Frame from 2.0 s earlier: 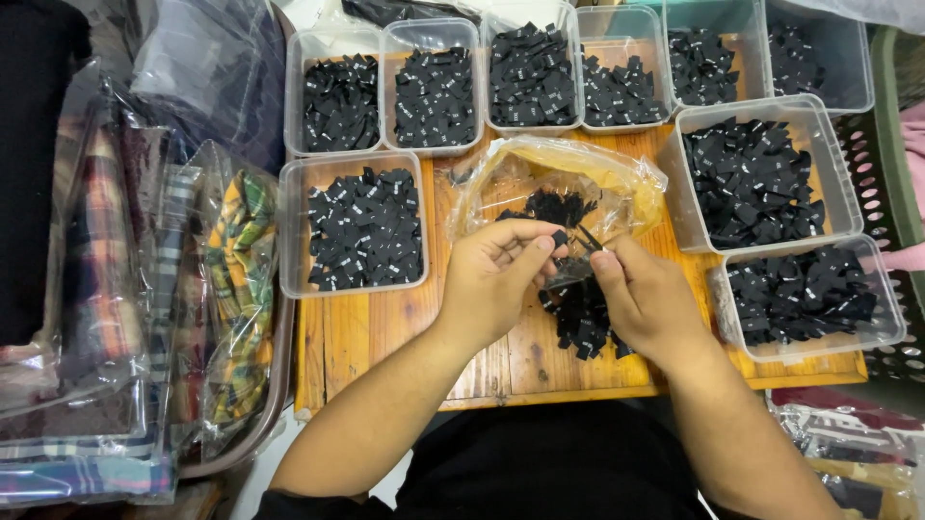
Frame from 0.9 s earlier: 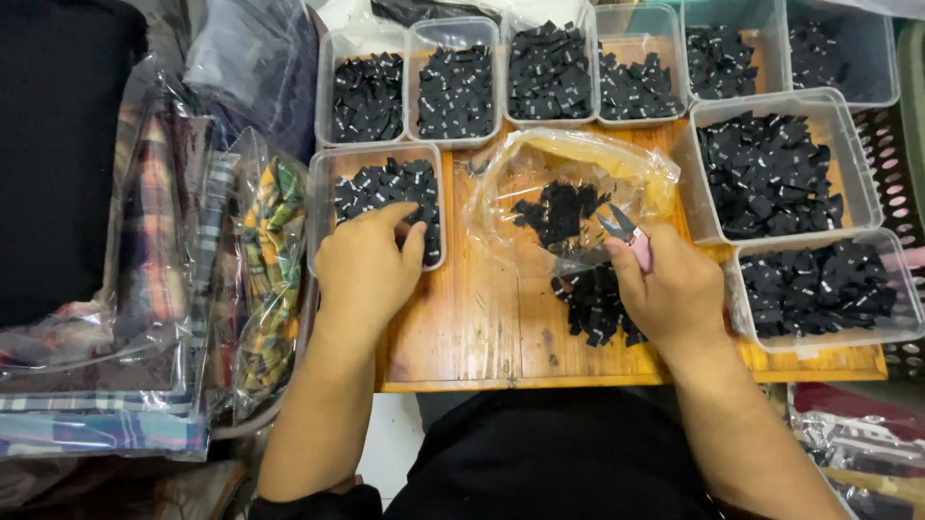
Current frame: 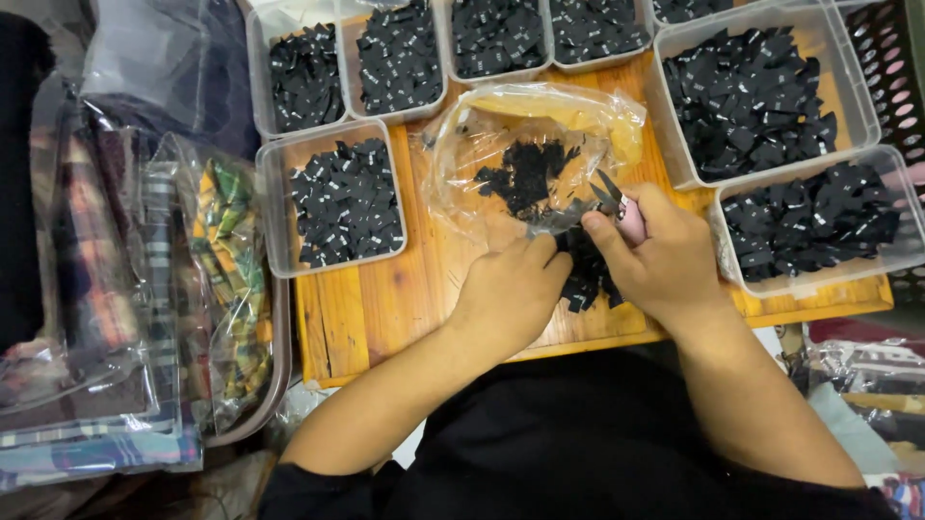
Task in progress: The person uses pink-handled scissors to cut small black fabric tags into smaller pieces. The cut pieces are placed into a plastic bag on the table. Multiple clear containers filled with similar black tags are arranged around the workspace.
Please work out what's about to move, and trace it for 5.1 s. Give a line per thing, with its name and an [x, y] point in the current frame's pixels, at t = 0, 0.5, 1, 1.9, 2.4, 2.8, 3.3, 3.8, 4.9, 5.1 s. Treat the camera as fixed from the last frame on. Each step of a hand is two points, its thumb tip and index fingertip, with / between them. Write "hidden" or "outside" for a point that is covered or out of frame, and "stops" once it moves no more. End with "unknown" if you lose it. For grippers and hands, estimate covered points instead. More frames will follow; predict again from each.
pink-handled thread scissors: [624, 211] [638, 240] [628, 255] [595, 230] [568, 222] [552, 234] [551, 232] [548, 234] [555, 214] [550, 222]
small black fabric tag: hidden hidden [571, 268] [539, 234] [516, 216] [512, 217] [513, 224] [512, 223] [504, 207] [506, 209]
left hand: [553, 272]/[554, 272] [556, 261]/[561, 266] [543, 270]/[552, 279] [523, 240]/[522, 228] [505, 215]/[508, 205] [503, 217]/[509, 213] [504, 224]/[509, 218] [504, 224]/[507, 218] [496, 208]/[502, 200] [497, 209]/[503, 202]
right hand: [593, 218]/[619, 212] [600, 248]/[608, 235] [596, 266]/[592, 260] [561, 223]/[549, 218] [569, 219]/[549, 234] [547, 238]/[548, 244] [546, 235]/[549, 250] [549, 235]/[549, 255] [562, 216]/[562, 240] [551, 226]/[556, 241]

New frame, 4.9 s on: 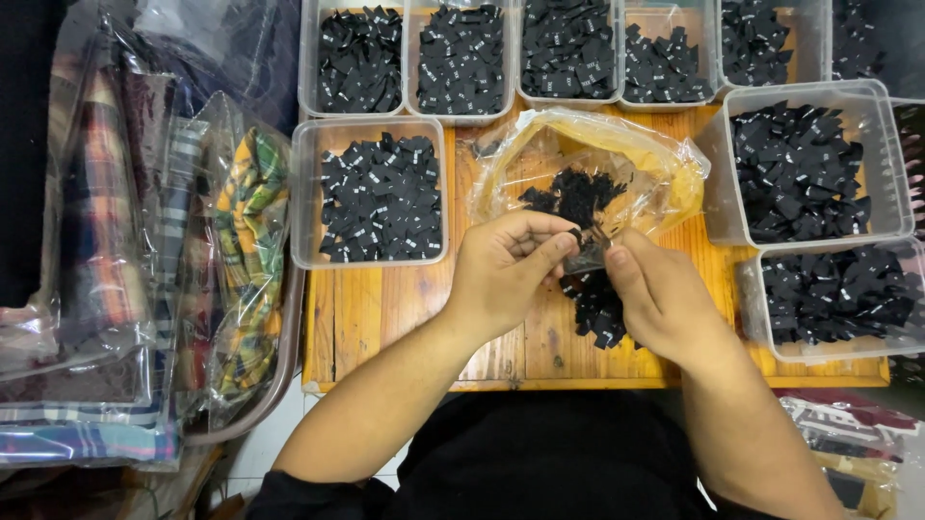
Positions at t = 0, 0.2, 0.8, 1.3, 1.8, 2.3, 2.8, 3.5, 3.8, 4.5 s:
pink-handled thread scissors: [608, 248] [601, 255] [593, 253] [613, 234] [626, 236] [624, 244] [598, 260] [595, 263] [594, 260] [589, 258]
small black fabric tag: [575, 235] [578, 238] [574, 237] [566, 227] [560, 227] [551, 220] [562, 229] [571, 249] stops
left hand: [568, 235]/[573, 228] [569, 236]/[575, 231] [570, 237]/[573, 236] [559, 228]/[569, 217] [551, 227]/[562, 220] [540, 221]/[540, 213] [553, 233]/[559, 213] [562, 245]/[567, 238] stops
right hand: [619, 252]/[608, 274] [605, 260]/[601, 274] [599, 253]/[596, 275] [612, 235]/[606, 220] [633, 240]/[619, 220] [636, 246]/[610, 229] [593, 263]/[587, 258] [588, 266]/[585, 272] stops

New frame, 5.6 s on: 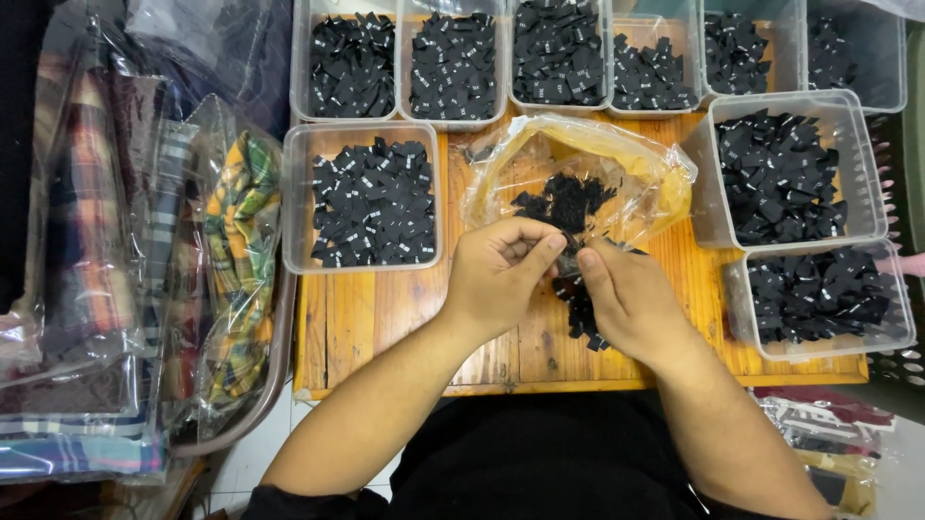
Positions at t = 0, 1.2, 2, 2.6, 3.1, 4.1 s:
pink-handled thread scissors: [582, 250] [626, 246] [622, 252] [628, 249] [648, 256] [639, 287]
small black fabric tag: [565, 238] [544, 224] [549, 229] [562, 232] [539, 95] hidden
left hand: [556, 235]/[562, 234] [525, 226]/[547, 214] [536, 246]/[554, 217] [557, 251]/[566, 218] [545, 108]/[553, 92] [580, 131]/[604, 104]
right hand: [588, 249]/[587, 286] [616, 252]/[612, 213] [599, 260]/[618, 215] [603, 256]/[623, 205] [621, 262]/[646, 210] [624, 294]/[627, 282]

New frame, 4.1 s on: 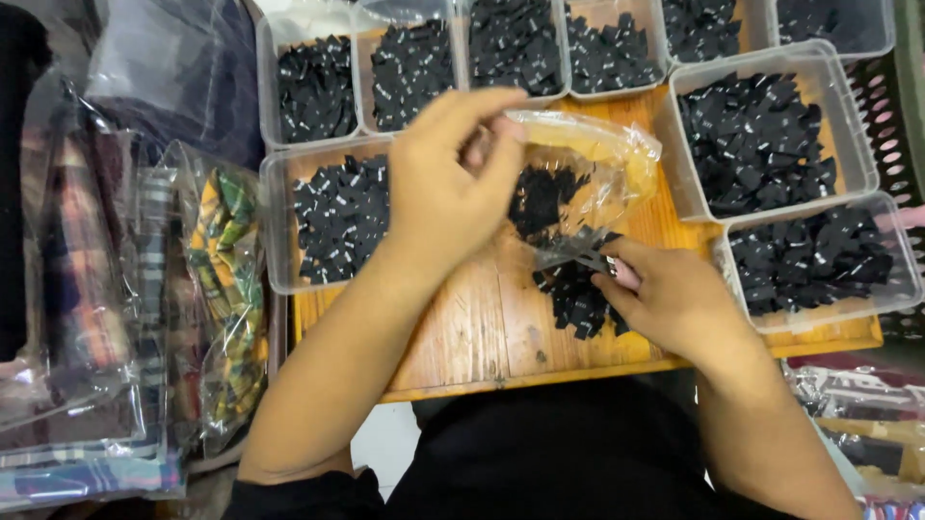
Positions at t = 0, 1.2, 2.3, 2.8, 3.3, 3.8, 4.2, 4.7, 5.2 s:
pink-handled thread scissors: [617, 270] [644, 247] [632, 236] [586, 235] [576, 238] [573, 236] [566, 232] [559, 228] [552, 224]
small black fabric tag: hidden [579, 234] [576, 230] [553, 208] [558, 215] [557, 216] [551, 212] [544, 211] [542, 215]
left hand: [510, 128]/[529, 98] [558, 224]/[569, 222] [568, 231]/[571, 217] [545, 209]/[551, 203] [552, 215]/[557, 208] [551, 216]/[556, 210] [546, 212]/[552, 211] [538, 211]/[544, 209] [530, 210]/[537, 209]
right hand: [602, 279]/[606, 267] [589, 236]/[589, 226] [584, 232]/[584, 222] [596, 237]/[571, 268] [584, 243]/[563, 261] [583, 241]/[561, 263] [577, 235]/[560, 266] [568, 224]/[560, 269] [559, 219]/[555, 275]

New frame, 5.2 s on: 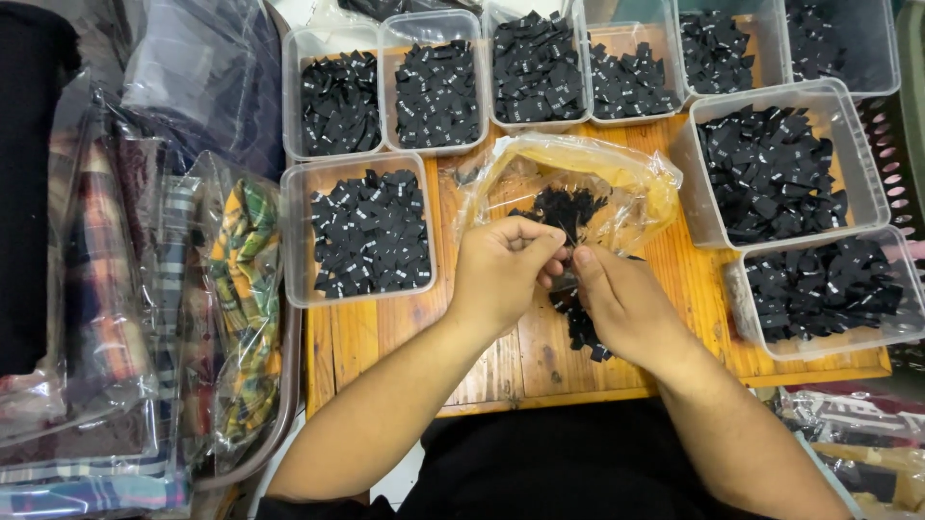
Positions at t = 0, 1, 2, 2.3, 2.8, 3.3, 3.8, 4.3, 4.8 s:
pink-handled thread scissors: [577, 248] [631, 248] [650, 244] [637, 252] [603, 257] [598, 257] stops
small black fabric tag: [568, 240] [577, 242] [590, 239] [583, 232] [582, 237] stops
left hand: [556, 235]/[563, 233] [576, 246]/[590, 222] [587, 246]/[588, 228] [573, 237]/[574, 223] [577, 241]/[581, 228] [575, 243]/[579, 238] stops
right hand: [584, 244]/[577, 299] [583, 244]/[584, 233] [600, 244]/[594, 238] [615, 246]/[596, 241] [607, 263]/[601, 270] [603, 263]/[595, 277] stops

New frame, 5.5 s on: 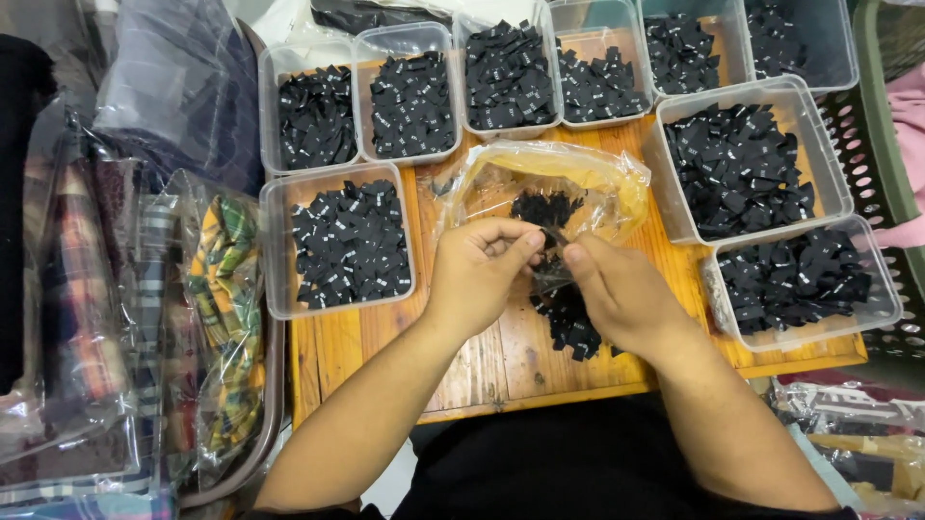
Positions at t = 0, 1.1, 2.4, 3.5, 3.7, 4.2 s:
pink-handled thread scissors: [567, 246] [605, 238] [639, 262] [621, 286] [605, 300] [586, 303]
left hand: [537, 233]/[543, 226] [506, 223]/[537, 217] [476, 97]/[497, 88] [493, 89]/[517, 60] [518, 141]/[522, 102] [482, 192]/[493, 182]
right hand: [576, 246]/[580, 282] [611, 245]/[600, 278] [617, 271]/[624, 279] [603, 298]/[617, 308] [585, 319]/[601, 312] [572, 319]/[578, 301]

